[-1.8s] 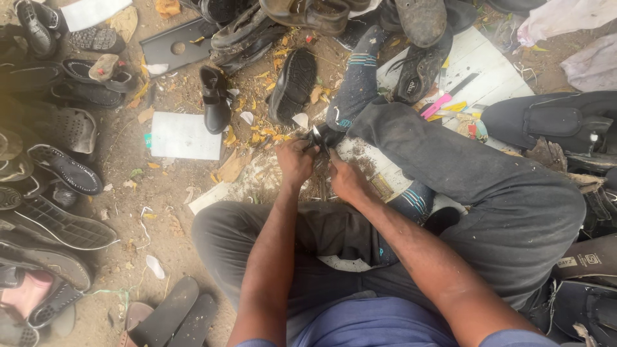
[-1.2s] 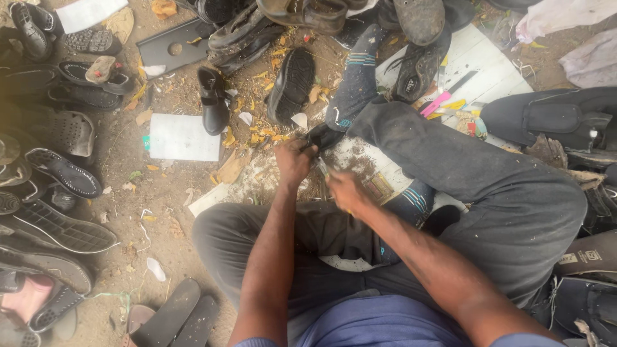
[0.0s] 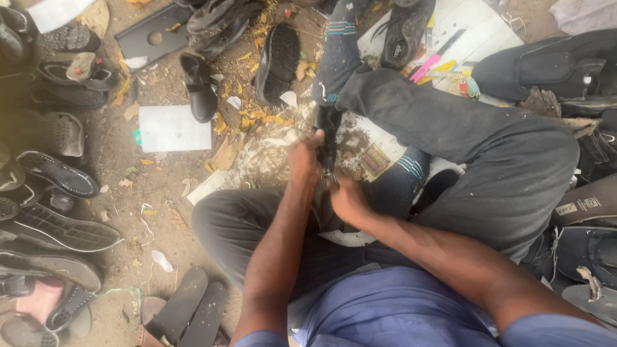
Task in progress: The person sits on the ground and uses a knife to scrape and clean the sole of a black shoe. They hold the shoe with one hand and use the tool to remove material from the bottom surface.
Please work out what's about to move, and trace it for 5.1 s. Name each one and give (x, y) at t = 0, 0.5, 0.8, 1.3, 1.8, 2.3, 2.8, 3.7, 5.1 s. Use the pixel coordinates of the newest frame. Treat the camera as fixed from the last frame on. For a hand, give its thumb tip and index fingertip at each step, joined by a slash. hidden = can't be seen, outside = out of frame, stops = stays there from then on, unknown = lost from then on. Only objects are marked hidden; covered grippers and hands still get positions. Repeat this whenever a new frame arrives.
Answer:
knife with yellow handle: (331, 179) (335, 184) (333, 185) (335, 178) (355, 157) (343, 158) (355, 156) (346, 144) (330, 150)
small black strap shoe: (326, 138) (332, 133) (333, 134) (330, 133) (317, 117) (307, 111) (310, 120) (304, 136) (301, 133)
left hand: (320, 133)/(318, 141) (325, 133)/(321, 143) (317, 128)/(319, 133) (325, 161)/(327, 158) (342, 137)/(337, 137) (328, 114)/(326, 114) (338, 137)/(331, 133) (327, 134)/(326, 130) (314, 131)/(312, 130)
right hand: (333, 189)/(327, 182) (333, 189)/(329, 191) (329, 194)/(326, 197) (334, 187)/(329, 180) (355, 160)/(356, 156) (343, 168)/(345, 156) (353, 160)/(352, 150) (359, 153)/(354, 141) (330, 158)/(335, 157)

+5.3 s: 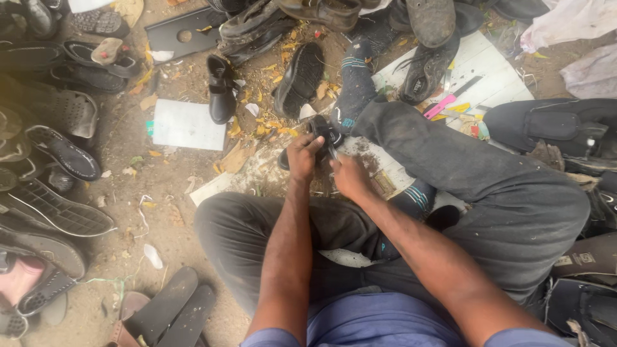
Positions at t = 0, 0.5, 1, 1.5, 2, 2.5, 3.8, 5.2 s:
knife with yellow handle: (333, 153) (328, 172) (324, 179) (341, 175) (344, 170) (339, 157) (349, 208) (317, 162)
small black strap shoe: (310, 140) (313, 140) (315, 137) (318, 141) (313, 138) (314, 139) (338, 152) (302, 162)
left hand: (320, 140)/(319, 138) (308, 136)/(309, 134) (299, 130)/(301, 130) (323, 155)/(310, 142) (323, 154)/(321, 152) (324, 154)/(322, 152) (335, 153)/(336, 160) (311, 170)/(299, 168)
right hand: (332, 165)/(335, 165) (328, 179)/(331, 179) (329, 193)/(333, 190) (341, 185)/(347, 181) (347, 182)/(349, 183) (341, 167)/(345, 166) (347, 216)/(351, 215) (329, 174)/(324, 159)

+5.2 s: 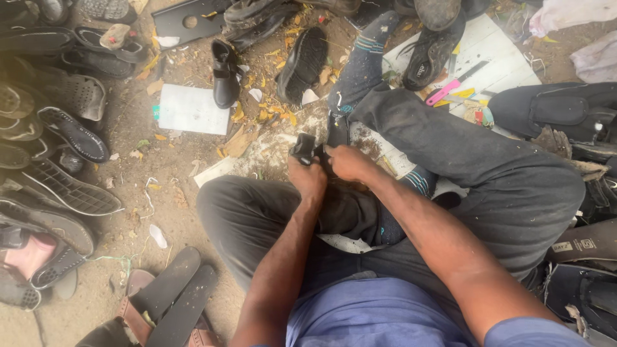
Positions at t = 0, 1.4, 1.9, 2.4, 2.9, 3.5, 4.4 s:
knife with yellow handle: (322, 149) (341, 159) (342, 168) (345, 166) (347, 137) (333, 138) (353, 150)
small black strap shoe: (225, 74) (225, 74) (225, 74) (225, 74) (225, 74) (235, 84) (328, 125)
left hand: (315, 157)/(304, 155) (330, 146)/(321, 140) (429, 160)/(417, 126) (324, 151)/(322, 156) (67, 92)/(53, 88) (246, 100)/(241, 110) (332, 137)/(324, 137)
right hand: (333, 162)/(329, 147) (346, 168)/(341, 149) (361, 186)/(350, 169) (353, 178)/(348, 159) (354, 156)/(352, 134) (344, 157)/(341, 137) (361, 171)/(360, 147)

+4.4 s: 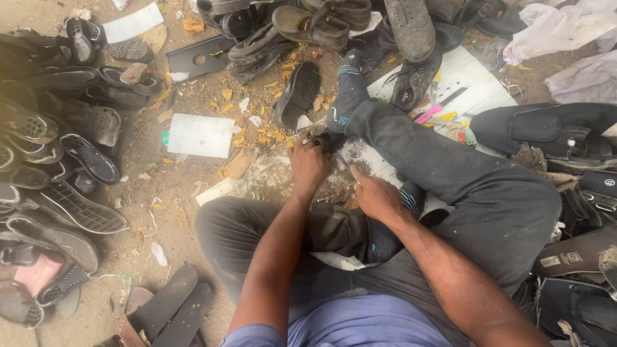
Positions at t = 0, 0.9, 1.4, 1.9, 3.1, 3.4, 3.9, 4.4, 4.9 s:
knife with yellow handle: (347, 168) (332, 159) (331, 165) (325, 166) (351, 200) (354, 203) (358, 194) (362, 196) (363, 168)
small black strap shoe: (323, 145) (318, 143) (321, 142) (322, 140) (344, 155) (351, 158) (357, 160) (354, 151) (328, 160)
left hand: (328, 156)/(321, 157) (322, 155)/(316, 157) (321, 155)/(314, 160) (319, 152)/(315, 155) (338, 158)/(343, 159) (340, 158)/(346, 161) (343, 163)/(353, 162) (353, 181)/(354, 174) (349, 165)/(347, 162)
right hand: (355, 186)/(354, 165) (338, 177)/(336, 158) (333, 173)/(335, 179) (323, 173)/(325, 156) (347, 208)/(355, 185) (347, 214)/(359, 192) (352, 200)/(360, 184) (361, 211)/(366, 197) (365, 176)/(360, 161)

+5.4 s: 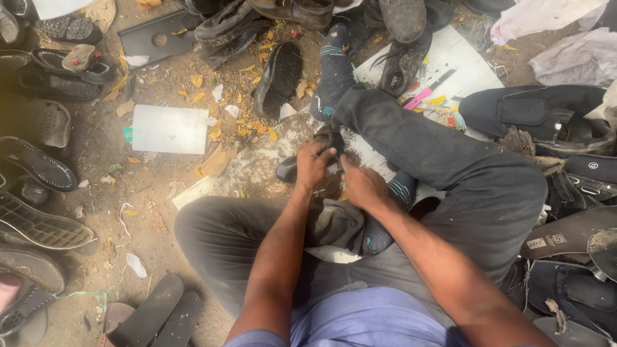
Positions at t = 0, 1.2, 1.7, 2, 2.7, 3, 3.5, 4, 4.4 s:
knife with yellow handle: (341, 161) (338, 164) (323, 140) (324, 142) (329, 170) (324, 179) (328, 166) (327, 153) (327, 161)
small black strap shoe: (310, 154) (316, 128) (309, 133) (310, 134) (307, 138) (306, 135) (310, 128) (302, 122) (305, 120)
left hand: (333, 149)/(329, 144) (322, 131)/(318, 132) (313, 136)/(311, 139) (312, 136)/(312, 137) (306, 134)/(307, 133) (300, 131)/(304, 129) (321, 158)/(314, 149) (316, 143)/(314, 143) (317, 142)/(316, 143)
right hand: (343, 174)/(343, 154) (339, 180)/(339, 157) (326, 150)/(325, 130) (329, 155)/(328, 136) (335, 183)/(332, 162) (327, 194)/(323, 171) (331, 176)/(327, 157) (333, 164)/(330, 162) (330, 170)/(326, 152)

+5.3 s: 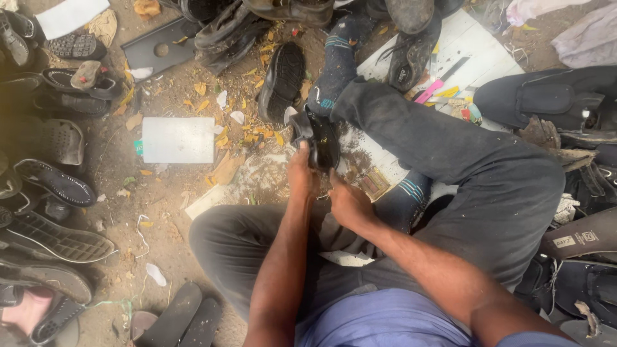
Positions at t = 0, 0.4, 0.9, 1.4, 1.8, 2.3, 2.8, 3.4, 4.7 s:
knife with yellow handle: (332, 178) (313, 146) (307, 154) (311, 174) (349, 168) (337, 155) (327, 175) (325, 169) (340, 151)
small black strap shoe: (314, 138) (292, 145) (287, 159) (283, 177) (273, 166) (299, 139) (279, 140) hidden hidden
black shoe with treaded sole: (281, 82) (281, 82) (281, 82) (281, 82) (281, 82) (281, 82) (281, 82) (281, 82) (306, 152)
small black shoe sole: hidden (317, 138) (322, 147) (322, 147) (322, 147) (322, 147) (322, 147) (307, 149) hidden
left hand: (308, 143)/(315, 144) (306, 155)/(298, 155) (304, 165)/(303, 175) (310, 185)/(306, 193) (296, 159)/(299, 161) (307, 147)/(306, 148) (286, 147)/(282, 148) (294, 160)/(296, 165) (306, 174)/(301, 170)
right hand: (330, 192)/(333, 168) (329, 165)/(319, 141) (325, 171)/(314, 152) (331, 181)/(308, 165) (360, 182)/(355, 168) (343, 171)/(337, 153) (337, 188)/(332, 168) (335, 187)/(331, 162) (349, 177)/(348, 150)

